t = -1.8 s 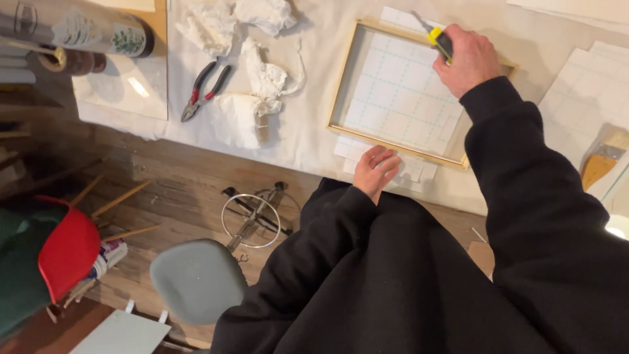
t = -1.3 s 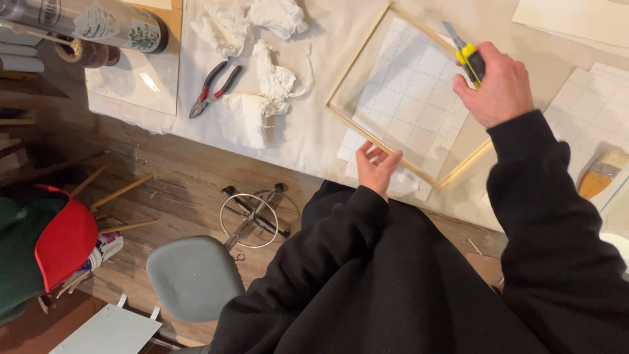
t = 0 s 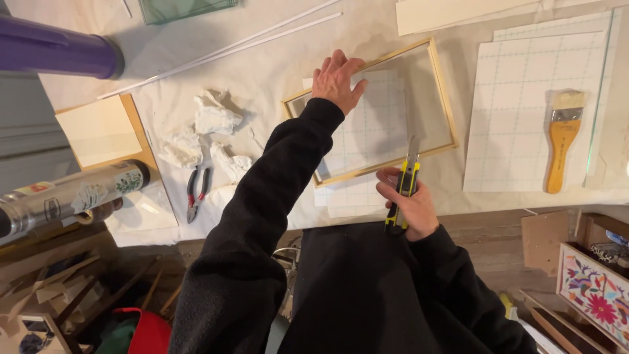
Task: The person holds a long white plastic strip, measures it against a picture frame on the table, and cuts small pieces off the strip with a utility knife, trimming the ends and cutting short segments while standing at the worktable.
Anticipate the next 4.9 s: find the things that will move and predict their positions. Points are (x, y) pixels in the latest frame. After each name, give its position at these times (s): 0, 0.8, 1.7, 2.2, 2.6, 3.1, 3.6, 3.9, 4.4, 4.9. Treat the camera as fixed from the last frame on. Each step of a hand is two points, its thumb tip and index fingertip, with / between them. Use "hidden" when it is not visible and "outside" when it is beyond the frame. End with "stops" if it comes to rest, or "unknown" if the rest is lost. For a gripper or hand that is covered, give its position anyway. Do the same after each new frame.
wooden picture frame: (371, 111) (363, 117) (358, 132) stops
yellow and black utility knife: (405, 187) (389, 187) (446, 190) (460, 194) (461, 194) (456, 195) (456, 188) (464, 193) (482, 220) (482, 252)
long white plastic strip: (231, 51) (231, 51) (231, 51) (248, 58) (259, 61) (263, 60) (288, 69) (286, 118) (304, 207) (335, 257)
left hand: (362, 85)/(360, 67) (362, 80)/(367, 72) (285, 111)/(283, 105) (259, 66)/(259, 54) (263, 66)/(265, 61) (264, 65)/(265, 55) (281, 76)/(285, 65) (335, 121)/(343, 99) (427, 209)/(437, 197) (429, 243)/(439, 231)
right hand: (381, 187)/(386, 173) (367, 189)/(368, 177) (428, 185)/(431, 191) (440, 193)/(442, 194) (441, 194)/(443, 195) (435, 195)/(437, 191) (426, 189)/(425, 187) (426, 190)/(430, 185) (458, 215)/(466, 206) (463, 247)/(461, 233)

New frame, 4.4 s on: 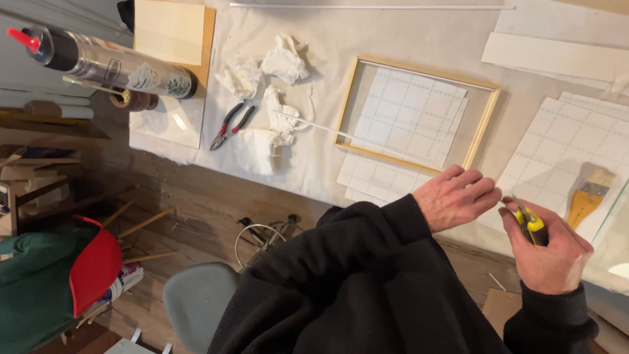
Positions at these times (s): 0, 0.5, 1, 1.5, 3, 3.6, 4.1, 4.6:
yellow and black utility knife: (530, 222) (511, 254) (522, 265) (594, 265) (559, 295) (366, 307) (315, 349) outside
long white plastic strip: (383, 150) (383, 210) (387, 233) (436, 244) (390, 276) outside outside outside
left hand: (477, 201)/(495, 191) (457, 238)/(473, 228) (433, 241)/(431, 223) (350, 235)/(347, 228) (299, 244)/(303, 235) outside outside/(195, 341) outside/(215, 351)
right hand: (507, 213)/(519, 206) (493, 246)/(498, 233) (502, 256)/(508, 247) (569, 265)/(572, 264) (531, 298)/(532, 286) (346, 311)/(345, 296) outside/(303, 329) outside

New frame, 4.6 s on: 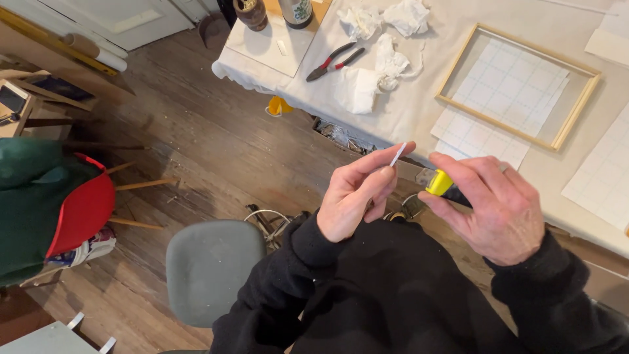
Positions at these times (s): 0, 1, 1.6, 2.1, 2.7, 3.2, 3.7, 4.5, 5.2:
yellow and black utility knife: (444, 185) (449, 170) (450, 170) (449, 171) (444, 174) (452, 171) stops
long white plastic strip: (389, 168) (392, 177) (393, 179) stops
left hand: (387, 171)/(409, 145) (391, 183)/(412, 150) (391, 186)/(411, 153) (390, 186)/(410, 153) (389, 187)/(411, 155) (389, 189)/(410, 157) (390, 191)/(411, 160) (389, 190)/(410, 159) (389, 193)/(408, 164)
right hand: (424, 195)/(437, 157) (430, 178)/(438, 140) (431, 176)/(437, 142) (430, 180)/(434, 146) (424, 179)/(428, 147) (433, 178)/(438, 146) stops

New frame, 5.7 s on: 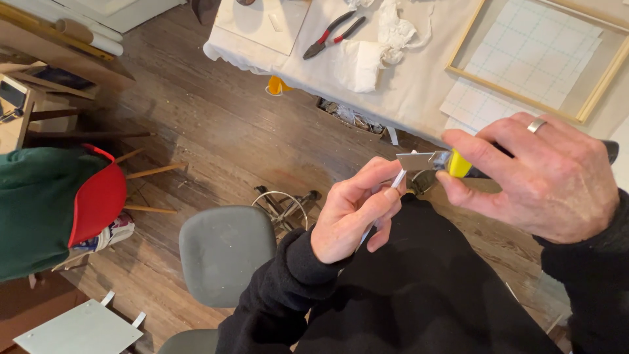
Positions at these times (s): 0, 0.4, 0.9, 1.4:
yellow and black utility knife: (470, 164) (468, 163) (489, 171) (510, 142)
right hand: (445, 173)/(451, 139) (443, 177)/(449, 141) (438, 182)/(453, 131) (458, 139)/(460, 147)

